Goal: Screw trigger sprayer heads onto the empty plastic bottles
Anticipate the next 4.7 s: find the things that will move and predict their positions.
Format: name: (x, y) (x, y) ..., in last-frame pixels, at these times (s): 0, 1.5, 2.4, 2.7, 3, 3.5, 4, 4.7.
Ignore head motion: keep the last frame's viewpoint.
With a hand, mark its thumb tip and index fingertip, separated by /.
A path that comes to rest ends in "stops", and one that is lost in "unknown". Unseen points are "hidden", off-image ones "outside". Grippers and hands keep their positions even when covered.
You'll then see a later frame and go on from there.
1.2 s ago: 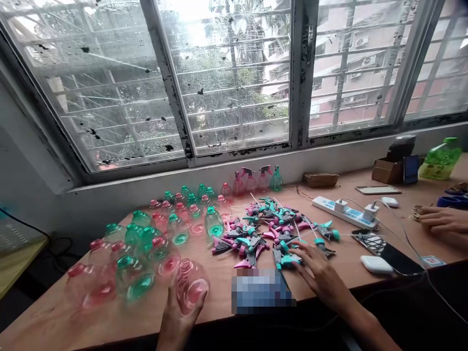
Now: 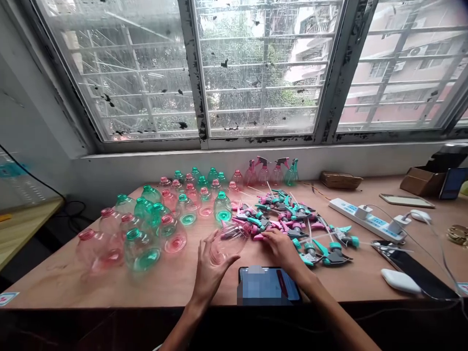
clear pink plastic bottle: (227, 244) (230, 243) (255, 250) (259, 253) (261, 256) (261, 255) (259, 256) (259, 260)
pink and grey trigger sprayer head: (266, 236) (272, 240) (290, 257) (294, 262) stops
left hand: (235, 253)/(220, 232) (235, 254)/(211, 227) (252, 264)/(238, 230) (252, 270)/(237, 233) (258, 277)/(240, 233) (255, 275)/(239, 235) (253, 272)/(240, 236) (260, 287)/(235, 235)
right hand: (267, 236)/(258, 236) (283, 249)/(283, 242) (291, 249)/(285, 249) (290, 257)/(284, 254) (286, 267)/(285, 258) (286, 263)/(286, 256) (285, 264)/(284, 259) (285, 266)/(284, 259)

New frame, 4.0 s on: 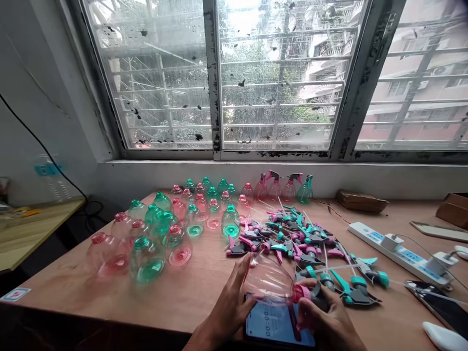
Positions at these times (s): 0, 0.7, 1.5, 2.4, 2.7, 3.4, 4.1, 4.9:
left hand: (262, 300)/(249, 255) (269, 321)/(244, 253) (263, 298)/(249, 252) (265, 302)/(250, 253) (269, 316)/(247, 251) (262, 299)/(249, 251) (267, 308)/(248, 252) (262, 295)/(249, 252)

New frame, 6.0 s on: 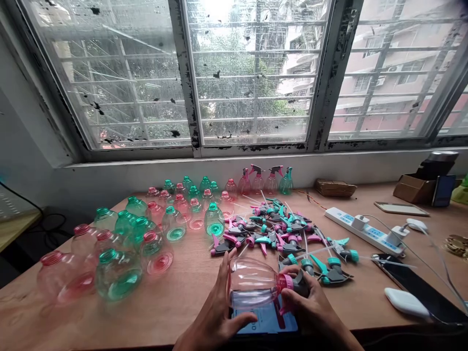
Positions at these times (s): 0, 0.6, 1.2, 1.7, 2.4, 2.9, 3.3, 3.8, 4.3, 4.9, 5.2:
left hand: (251, 310)/(228, 253) (252, 310)/(229, 252) (250, 305)/(229, 252) (253, 305)/(232, 250) (248, 301)/(231, 253) (237, 292)/(228, 258) (244, 305)/(233, 260) (255, 306)/(235, 255) (249, 299)/(233, 251) (252, 307)/(235, 253) (255, 313)/(231, 252)

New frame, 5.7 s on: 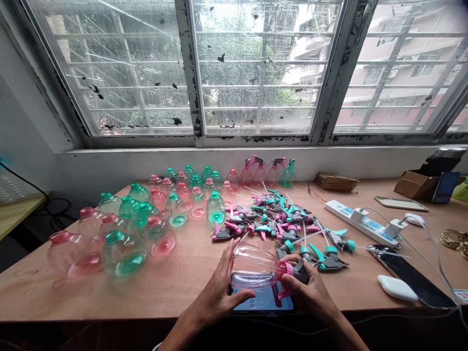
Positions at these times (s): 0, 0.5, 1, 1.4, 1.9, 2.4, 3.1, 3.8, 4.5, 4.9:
left hand: (253, 295)/(232, 239) (254, 298)/(234, 239) (255, 298)/(234, 239) (253, 295)/(231, 240) (253, 296)/(234, 240) (252, 296)/(234, 239) (251, 292)/(232, 241) (246, 281)/(234, 241) (252, 291)/(231, 239) (252, 291)/(232, 238)

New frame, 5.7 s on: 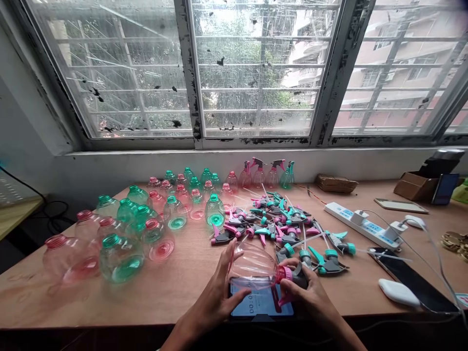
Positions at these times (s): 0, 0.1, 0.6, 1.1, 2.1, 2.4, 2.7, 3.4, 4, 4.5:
left hand: (247, 288)/(230, 242) (249, 292)/(229, 241) (250, 296)/(234, 243) (250, 297)/(230, 240) (252, 304)/(234, 244) (248, 295)/(234, 244) (246, 290)/(235, 245) (251, 300)/(232, 241) (246, 291)/(236, 246) (248, 296)/(238, 248)
right hand: (281, 281)/(281, 270) (281, 282)/(280, 270) (281, 278)/(280, 268) (280, 281)/(281, 269) (280, 282)/(280, 270) (281, 281)/(281, 270) (282, 280)/(281, 269) (281, 281)/(280, 270) (286, 272)/(284, 263) (290, 269)/(287, 262)

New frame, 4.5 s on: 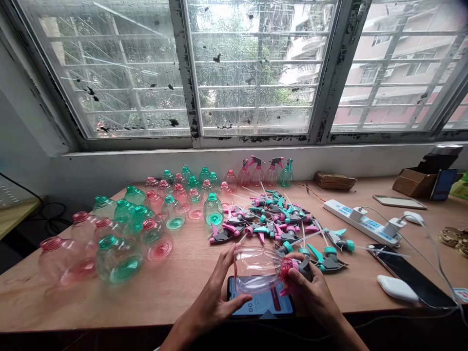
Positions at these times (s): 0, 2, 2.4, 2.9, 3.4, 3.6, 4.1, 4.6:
clear pink plastic bottle: (258, 269) (248, 308) (273, 186) (285, 178) stops
pink and grey trigger sprayer head: (299, 271) (307, 313) (305, 194) (297, 172) (294, 166) stops
clear green plastic bottle: (214, 210) (214, 210) (214, 210) (214, 210) (214, 210) (214, 210) (213, 205) (212, 238)
left hand: (247, 295)/(236, 247) (236, 349)/(235, 278) (211, 256)/(206, 233) (215, 257)/(210, 241) (217, 261)/(215, 242) (217, 262)/(214, 242) (226, 209)/(214, 195) (215, 243)/(211, 216)
right hand: (289, 268)/(286, 261) (291, 319)/(281, 312) (295, 193)/(297, 196) (297, 171)/(299, 169) (292, 165)/(296, 164) (291, 163)/(305, 155) (343, 239)/(349, 217) (310, 256)/(307, 248)

